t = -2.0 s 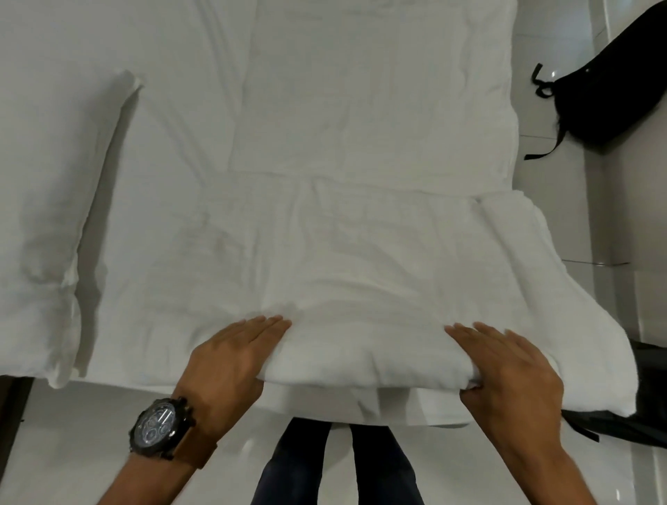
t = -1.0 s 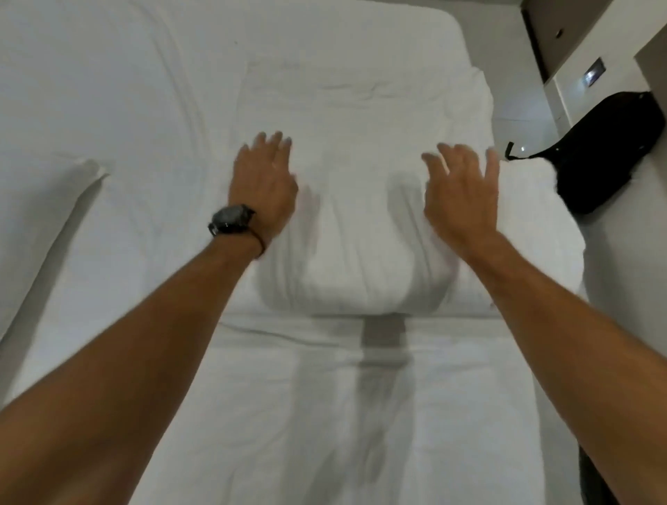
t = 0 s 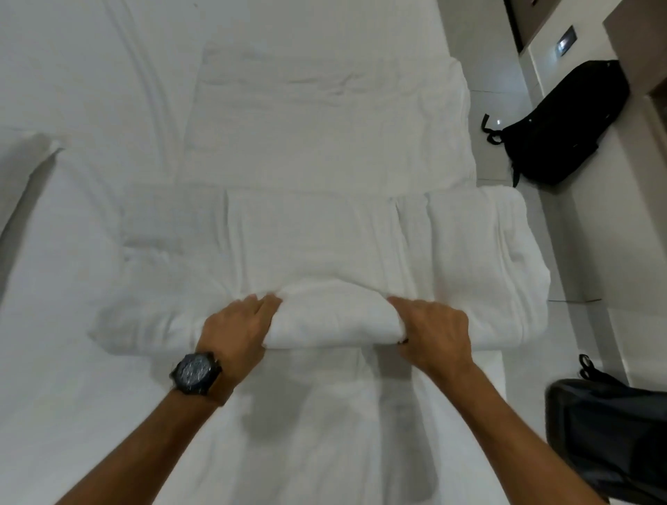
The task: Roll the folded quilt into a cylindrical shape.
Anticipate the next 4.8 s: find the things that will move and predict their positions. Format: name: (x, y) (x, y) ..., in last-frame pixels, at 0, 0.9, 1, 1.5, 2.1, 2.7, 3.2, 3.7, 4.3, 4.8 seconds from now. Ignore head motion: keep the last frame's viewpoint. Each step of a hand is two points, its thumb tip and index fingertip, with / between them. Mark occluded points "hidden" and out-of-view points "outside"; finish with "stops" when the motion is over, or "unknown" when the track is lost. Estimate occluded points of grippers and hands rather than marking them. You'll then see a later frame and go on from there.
white folded quilt: (333, 234) (331, 281) (328, 280) (321, 225) (323, 237) (325, 242) (324, 332) (330, 483) outside (315, 304)
left hand: (250, 351)/(270, 306) (259, 259)/(236, 234) (260, 259)/(235, 249) (264, 169)/(248, 146) (277, 330)/(262, 274) (198, 360)/(235, 310) outside/(213, 427) outside outside (130, 215)/(132, 205)
right hand: (406, 355)/(395, 313) (389, 263)/(419, 234) (390, 254)/(419, 250) (378, 188)/(395, 167) (375, 306)/(397, 263) (425, 342)/(412, 311) (454, 481)/(429, 431) outside outside (525, 213)/(503, 203)

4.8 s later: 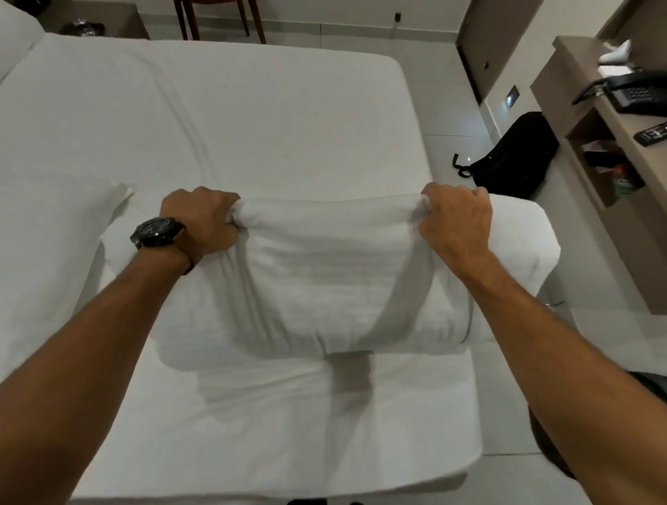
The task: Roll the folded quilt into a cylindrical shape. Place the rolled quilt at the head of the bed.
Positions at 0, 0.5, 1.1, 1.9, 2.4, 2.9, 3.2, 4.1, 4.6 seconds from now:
white folded quilt: (333, 273) (331, 233) (330, 243) (331, 296) (342, 299) (339, 301) (342, 304) (96, 410) outside
left hand: (232, 225)/(233, 220) (305, 240)/(292, 214) (288, 312)/(288, 255) (286, 377)/(290, 328) (321, 245)/(310, 225) (336, 247)/(327, 231) (326, 249)/(324, 230) outside outside
right hand: (447, 217)/(436, 212) (355, 245)/(366, 225) (363, 297)/(373, 245) (394, 373)/(394, 334) unknown

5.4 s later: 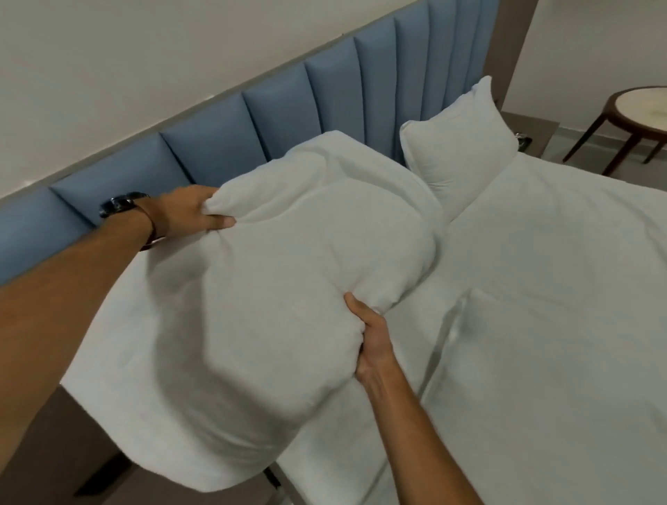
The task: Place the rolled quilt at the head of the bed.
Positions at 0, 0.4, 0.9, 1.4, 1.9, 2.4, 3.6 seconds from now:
white folded quilt: (271, 302) (316, 321) (320, 330) (314, 340) (316, 334) (316, 334) hidden
white striped pillow: (558, 406) (558, 406) (558, 406) (558, 406) (558, 406) (525, 491) (329, 303)
left hand: (236, 222)/(238, 208) (303, 270)/(302, 259) (301, 291)/(289, 275) (327, 320)/(314, 303) (461, 391)/(445, 363) (471, 408)/(448, 395) (339, 299)/(330, 274)
right hand: (339, 303)/(326, 305) (375, 324)/(377, 326) (348, 365)/(351, 375) (349, 385)/(369, 384) (533, 447)/(553, 438) outside (344, 349)/(371, 328)

